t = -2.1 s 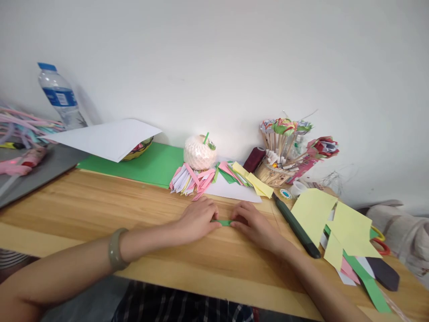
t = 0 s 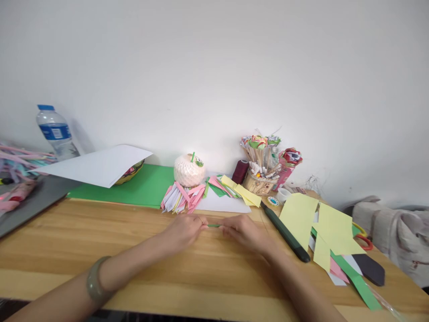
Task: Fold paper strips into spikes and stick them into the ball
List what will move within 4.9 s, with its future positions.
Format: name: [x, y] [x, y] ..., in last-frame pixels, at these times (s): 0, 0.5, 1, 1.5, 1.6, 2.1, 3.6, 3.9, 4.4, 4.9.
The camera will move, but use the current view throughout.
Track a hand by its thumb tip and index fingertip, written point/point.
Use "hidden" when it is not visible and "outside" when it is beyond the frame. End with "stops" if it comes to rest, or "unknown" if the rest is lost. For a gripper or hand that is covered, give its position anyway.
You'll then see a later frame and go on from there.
narrow folded green paper spike: [213, 225] [209, 209] [211, 216] [197, 207] [184, 191] [159, 190] [166, 190] [164, 195] stops
small green paper rectangle: [218, 191] [218, 191] [218, 191] [218, 191] [218, 191] [218, 191] [224, 176] [213, 242] [215, 236] [214, 230]
left hand: [206, 224]/[205, 231] [196, 214]/[198, 219] [201, 214]/[201, 221] [183, 204]/[182, 210] [173, 192]/[173, 195] [163, 176]/[167, 177] [172, 182]/[177, 180] [206, 258]/[208, 239] [207, 252]/[204, 242] [199, 228]/[201, 232]
right hand: [223, 226]/[223, 237] [233, 214]/[228, 218] [222, 214]/[222, 227] [221, 218]/[226, 229] [223, 214]/[227, 225] [224, 210]/[227, 222] [227, 183]/[227, 181] [229, 250]/[219, 246] [229, 240]/[222, 241] [227, 230]/[226, 235]

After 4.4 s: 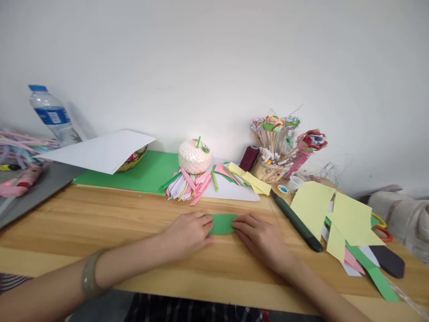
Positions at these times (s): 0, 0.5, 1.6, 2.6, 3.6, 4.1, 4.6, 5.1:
small green paper rectangle: [223, 224] [222, 218] [223, 222] [223, 207] [224, 205] [227, 205] [228, 206] [229, 208]
left hand: [215, 239]/[212, 230] [207, 216]/[209, 220] [209, 219]/[210, 217] [215, 208]/[213, 202] [212, 202]/[210, 202] [212, 203]/[209, 200] [210, 203]/[209, 200] [210, 203]/[209, 204]
right hand: [238, 229]/[230, 229] [236, 219]/[234, 223] [241, 222]/[236, 223] [234, 209]/[235, 204] [240, 202]/[239, 207] [245, 202]/[242, 204] [248, 203]/[244, 205] [250, 207]/[248, 209]

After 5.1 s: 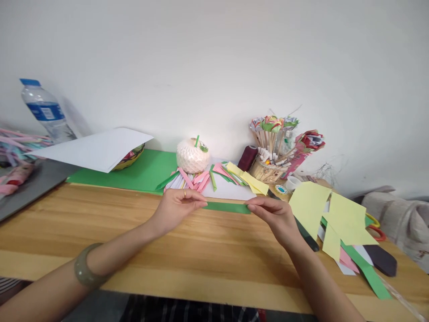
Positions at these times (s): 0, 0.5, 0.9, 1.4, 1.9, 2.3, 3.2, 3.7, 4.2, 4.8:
small green paper rectangle: [227, 207] [221, 219] [218, 225] [218, 226] [218, 226] [216, 226] [214, 224] [222, 224] [215, 224] [217, 217]
left hand: [208, 202]/[207, 203] [203, 216]/[205, 221] [205, 223]/[203, 229] [209, 223]/[212, 224] [210, 228]/[216, 224] [206, 227]/[212, 223] [196, 225]/[203, 222] [215, 224]/[219, 220] [190, 223]/[196, 219] [190, 213]/[201, 208]
right hand: [248, 206]/[245, 209] [245, 222]/[237, 224] [238, 228]/[232, 231] [234, 228]/[232, 233] [233, 234]/[220, 224] [233, 232]/[220, 224] [225, 245]/[226, 223] [226, 247]/[229, 226] [226, 245]/[228, 222] [230, 230]/[230, 222]

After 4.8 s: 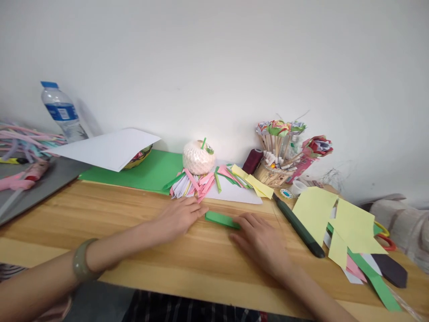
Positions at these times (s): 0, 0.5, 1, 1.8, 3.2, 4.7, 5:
left hand: [195, 214]/[206, 210] [201, 212]/[211, 211] [214, 238]/[229, 230] [216, 230]/[225, 225] [211, 230]/[218, 221] [205, 245]/[215, 239] [204, 245]/[215, 238]
right hand: [234, 232]/[234, 224] [236, 220]/[231, 218] [236, 233]/[236, 246] [233, 239]/[229, 245] [224, 231]/[228, 237] [226, 228]/[228, 234] [230, 229]/[230, 228]

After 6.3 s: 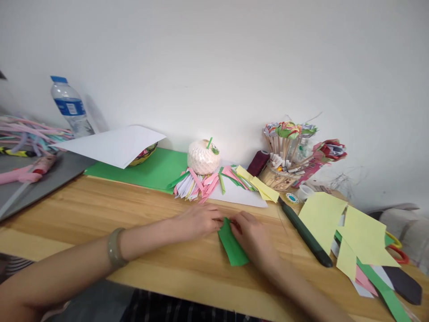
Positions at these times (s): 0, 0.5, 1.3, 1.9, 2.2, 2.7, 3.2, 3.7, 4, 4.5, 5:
small green paper rectangle: [233, 244] [231, 245] [232, 246] [233, 246] [232, 235] [227, 221] [226, 219] [226, 218] [226, 219] [226, 224] [232, 244]
left hand: [223, 225]/[222, 228] [223, 222]/[222, 224] [223, 223]/[221, 222] [223, 223]/[222, 224] [221, 217]/[226, 215] [216, 238]/[215, 238] [217, 241]/[214, 242] [218, 236]/[220, 236] [221, 238]/[216, 238] [215, 232]/[216, 231] [214, 228]/[220, 229]
right hand: [234, 223]/[229, 224] [233, 228]/[229, 231] [233, 230]/[229, 229] [250, 244]/[245, 248] [243, 250]/[236, 254] [233, 235]/[228, 238] [233, 230]/[231, 235] [233, 230]/[231, 235] [234, 229]/[229, 231] [223, 259]/[217, 243] [229, 219]/[229, 223]

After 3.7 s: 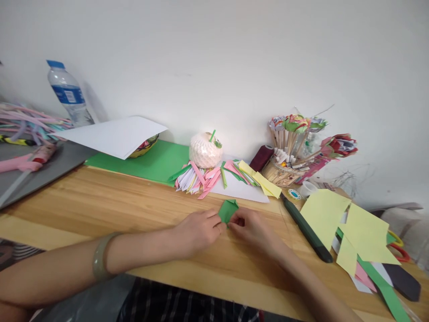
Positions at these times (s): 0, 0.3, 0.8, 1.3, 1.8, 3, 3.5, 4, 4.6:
small green paper rectangle: [227, 212] [227, 213] [228, 217] [233, 237] [229, 240] [230, 241] [231, 236] [231, 226] [231, 223]
left hand: [219, 229]/[221, 229] [222, 231]/[217, 231] [216, 225]/[217, 224] [216, 221]/[221, 222] [217, 223]/[219, 222] [217, 224]/[221, 225] [216, 226]/[216, 227] [219, 228]/[212, 232] [215, 223]/[216, 229]
right hand: [234, 224]/[232, 228] [235, 222]/[230, 225] [223, 251]/[218, 236] [231, 213]/[230, 217] [232, 221]/[228, 223] [239, 225]/[224, 219] [259, 237]/[249, 237] [250, 235]/[241, 232] [246, 230]/[244, 237]

